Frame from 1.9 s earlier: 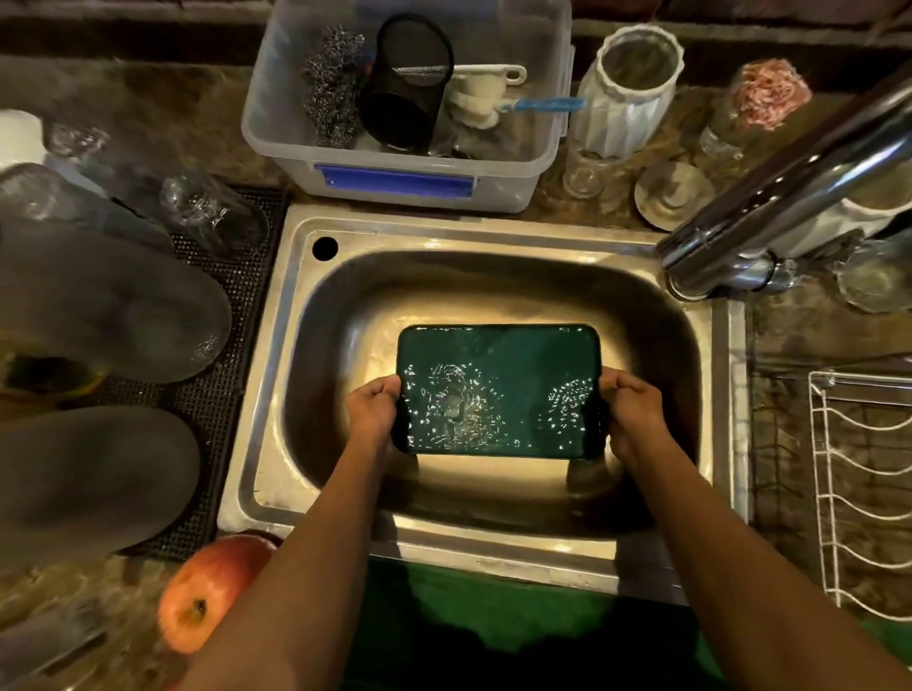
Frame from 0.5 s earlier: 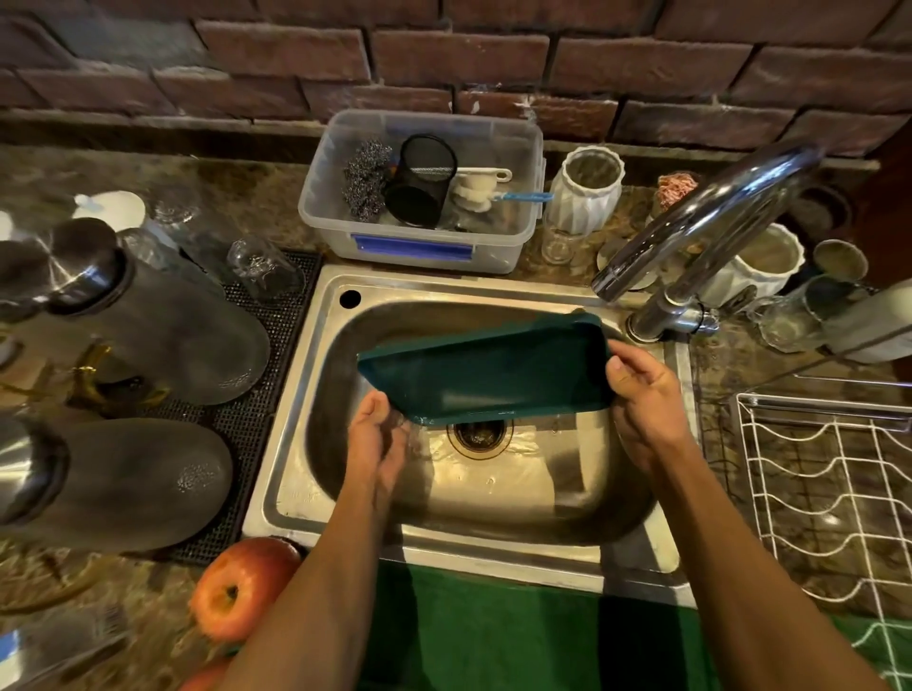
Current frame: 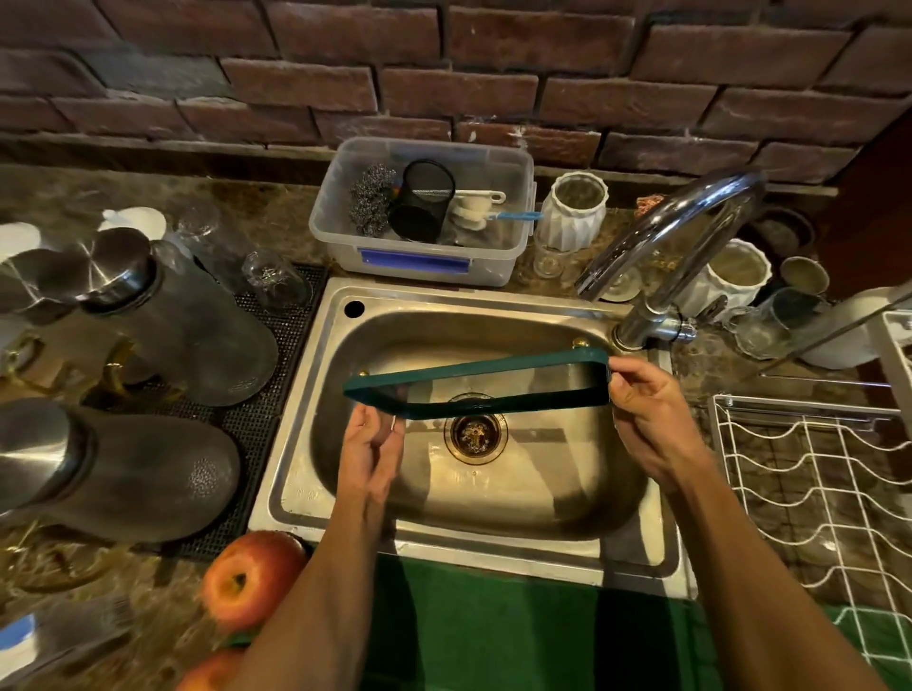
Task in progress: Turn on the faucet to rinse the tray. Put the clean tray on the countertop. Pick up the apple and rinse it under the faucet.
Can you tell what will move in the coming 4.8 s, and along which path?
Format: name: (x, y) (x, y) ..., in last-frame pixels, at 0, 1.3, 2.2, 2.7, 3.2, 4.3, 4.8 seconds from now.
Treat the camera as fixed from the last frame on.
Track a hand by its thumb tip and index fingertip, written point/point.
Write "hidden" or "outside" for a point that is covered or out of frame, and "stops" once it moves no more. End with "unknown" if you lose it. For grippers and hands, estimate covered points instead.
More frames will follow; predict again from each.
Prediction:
dark green rectangular tray: (479, 385) (481, 554) (469, 577) (469, 585) (471, 596) stops
yellow-orange apple: (211, 674) (211, 674) (211, 674) (211, 674) (211, 674) (239, 665) (262, 552)
left hand: (383, 412)/(384, 387) (346, 602)/(354, 608) (319, 626)/(330, 637) (326, 636)/(330, 641) (339, 652)/(333, 641) outside/(167, 687) (325, 600)/(175, 558)
right hand: (607, 382)/(602, 362) (612, 635)/(595, 642) (600, 654)/(583, 676) (634, 638)/(630, 621) (608, 589)/(633, 536) (609, 587)/(636, 538) (610, 583)/(633, 530)

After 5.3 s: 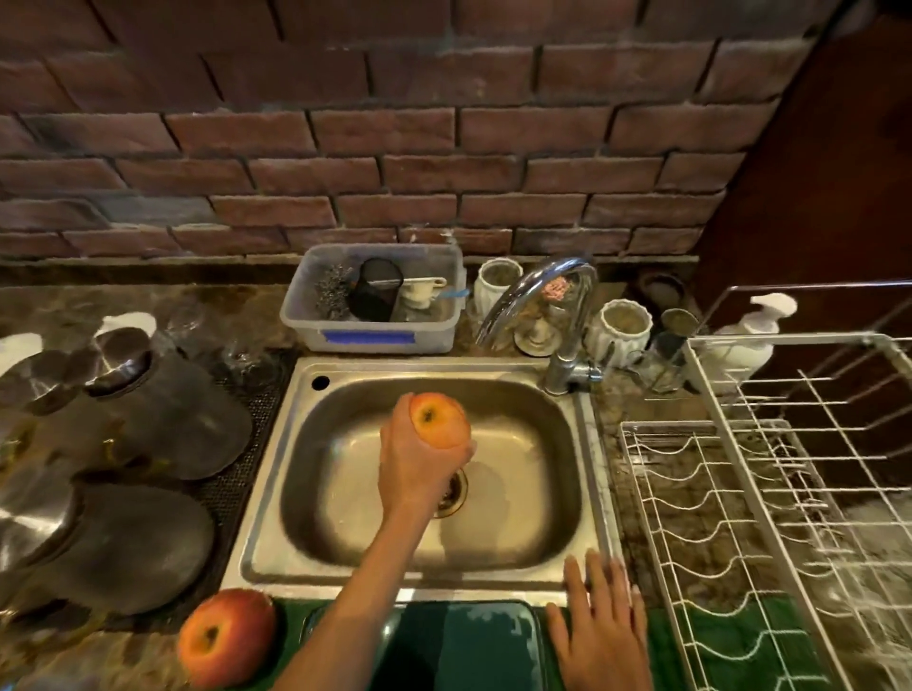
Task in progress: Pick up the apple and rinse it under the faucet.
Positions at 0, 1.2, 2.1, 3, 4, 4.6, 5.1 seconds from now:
yellow-orange apple: (437, 423) (453, 412) (459, 419) (448, 429) (469, 432) (451, 425) (448, 423)
left hand: (476, 443)/(410, 392) (487, 430)/(429, 385) (465, 401)/(455, 396) (424, 408)/(442, 411) (451, 389)/(456, 377) (438, 393)/(446, 393) (421, 396)/(437, 389)
right hand: (556, 587)/(568, 575) (615, 337)/(618, 358) (496, 381)/(490, 370) (448, 394)/(449, 386) (480, 393)/(473, 406) (451, 399)/(454, 389) (457, 387)/(450, 388)

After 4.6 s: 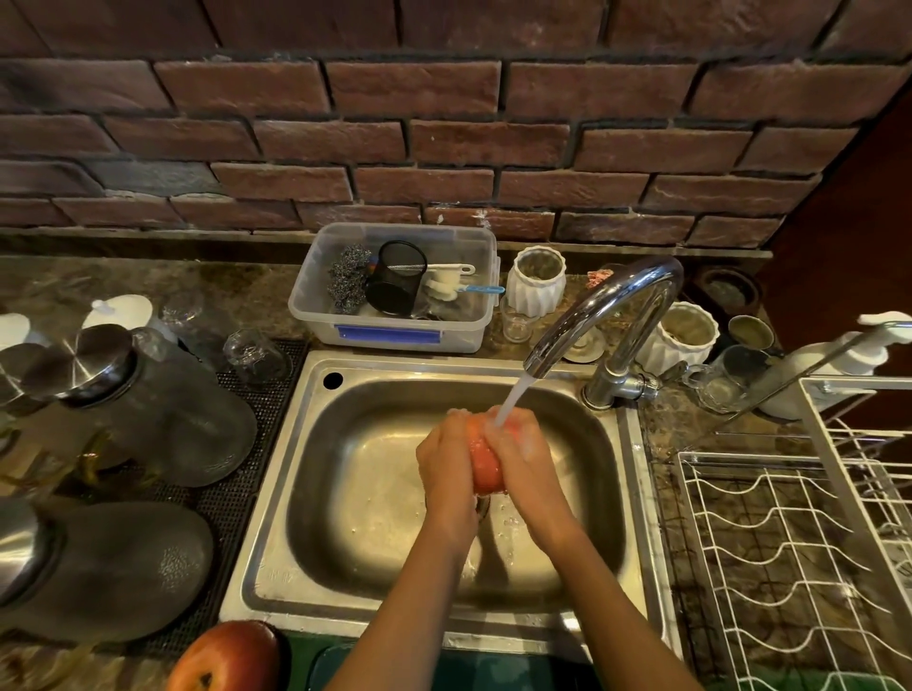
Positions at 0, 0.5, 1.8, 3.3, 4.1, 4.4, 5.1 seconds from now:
left hand: (468, 413)/(477, 410) (449, 416)/(468, 409) (478, 411)/(492, 401) (469, 412)/(490, 411) (454, 403)/(477, 416) (516, 463)/(464, 396) (505, 473)/(463, 426)
right hand: (484, 422)/(487, 408) (491, 407)/(482, 404) (505, 415)/(486, 421) (505, 419)/(492, 414) (491, 417)/(491, 400) (527, 405)/(505, 422) (562, 504)/(562, 479)

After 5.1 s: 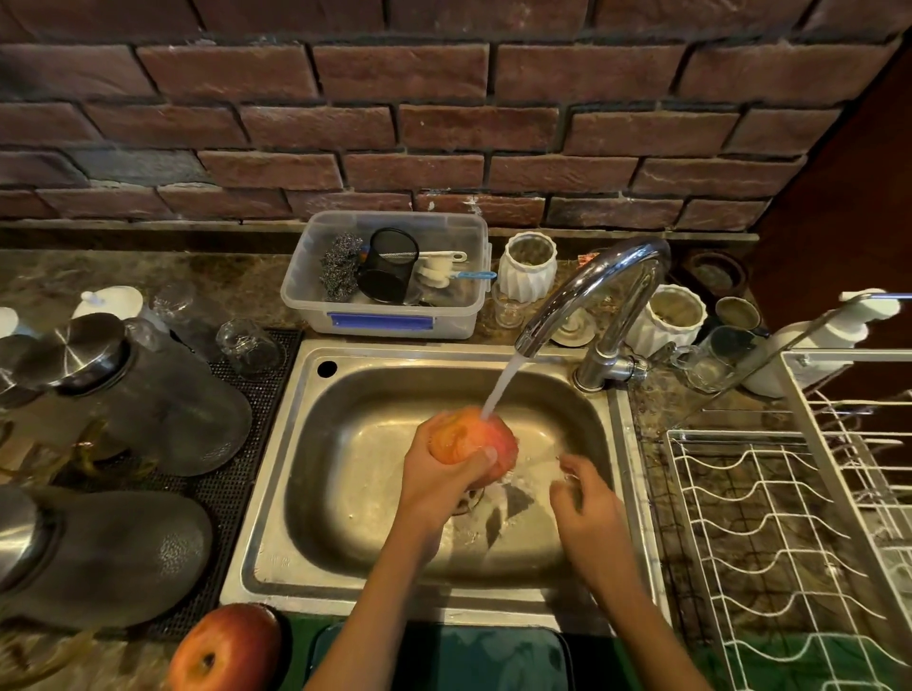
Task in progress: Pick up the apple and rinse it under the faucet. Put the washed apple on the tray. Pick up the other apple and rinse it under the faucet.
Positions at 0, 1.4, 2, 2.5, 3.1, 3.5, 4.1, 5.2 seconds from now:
yellow-orange apple: (473, 446) (378, 674) outside outside outside outside hidden hidden
red apple: (225, 650) (225, 650) (225, 650) (238, 647) (258, 584) (421, 440) (478, 422) (485, 429)
left hand: (498, 453)/(457, 409) outside/(353, 647) outside outside/(183, 684) (295, 612)/(190, 587) (459, 475)/(384, 411) (505, 427)/(454, 388) (484, 400)/(477, 374)
right hand: (554, 483)/(554, 459) (579, 614)/(593, 565) (578, 613)/(594, 566) (577, 615)/(594, 564) (576, 610)/(593, 567) (575, 614)/(589, 583) (525, 439)/(526, 410) (515, 392)/(487, 418)

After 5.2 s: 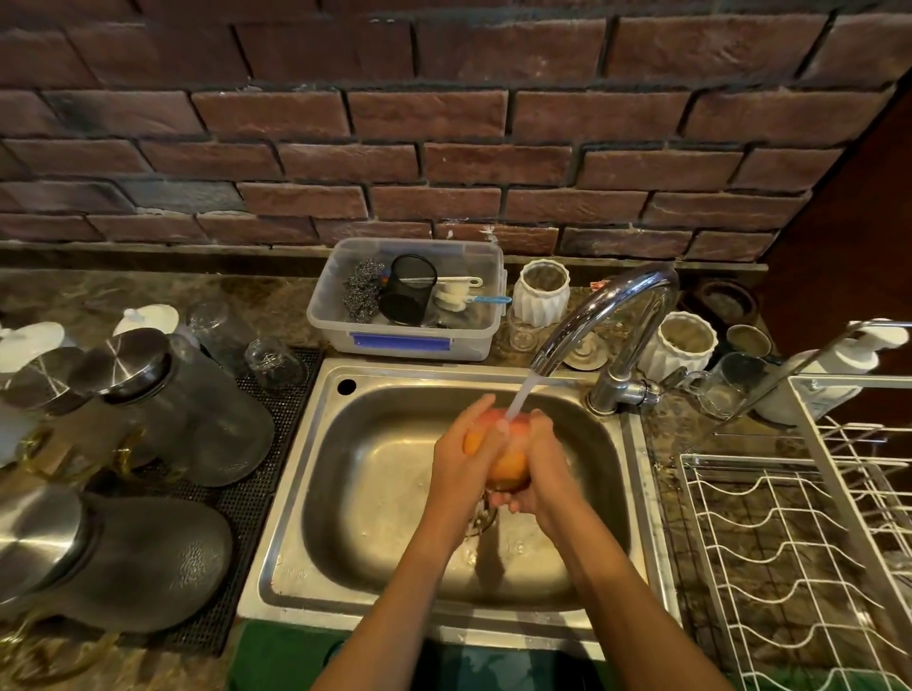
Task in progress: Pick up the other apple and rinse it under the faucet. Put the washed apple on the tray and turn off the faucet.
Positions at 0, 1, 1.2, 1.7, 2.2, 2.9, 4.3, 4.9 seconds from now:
red apple: (499, 449) (497, 458) (501, 458) (498, 451) (498, 449) (499, 452) outside outside
left hand: (500, 417)/(494, 392) (486, 422)/(498, 425) (489, 418)/(490, 410) (493, 415)/(483, 402) (523, 446)/(485, 405) (516, 449)/(482, 415) outside/(536, 688) outside
right hand: (529, 411)/(502, 437) (483, 435)/(497, 412) (511, 420)/(505, 432) (498, 413)/(506, 402) (525, 410)/(510, 429) (597, 648)/(603, 608) (599, 662)/(611, 604) (597, 658)/(611, 605)

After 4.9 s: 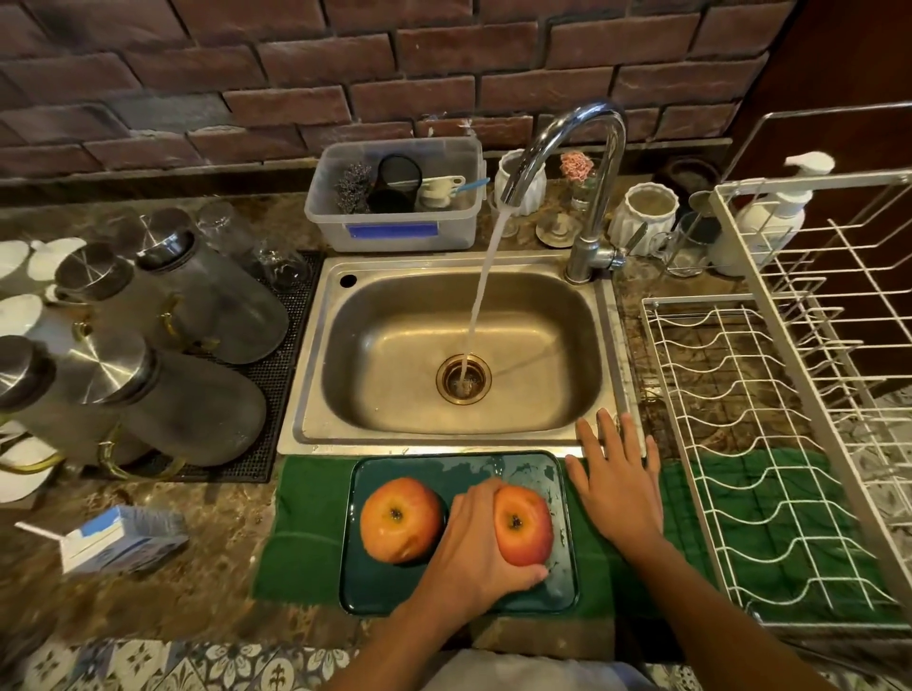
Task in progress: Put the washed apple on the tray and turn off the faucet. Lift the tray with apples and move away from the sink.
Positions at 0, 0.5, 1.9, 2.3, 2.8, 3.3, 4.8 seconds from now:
left hand: (550, 581)/(516, 483) (392, 407)/(377, 371) (402, 433)/(390, 406) (402, 432)/(389, 404) (402, 433)/(389, 406) (398, 429)/(385, 402) (387, 508)/(356, 498)
right hand: (572, 455)/(585, 424) (573, 456)/(585, 423) (638, 227)/(604, 239) (636, 223)/(610, 235) (633, 226)/(629, 240) (601, 252)/(595, 255) (513, 512)/(554, 499)

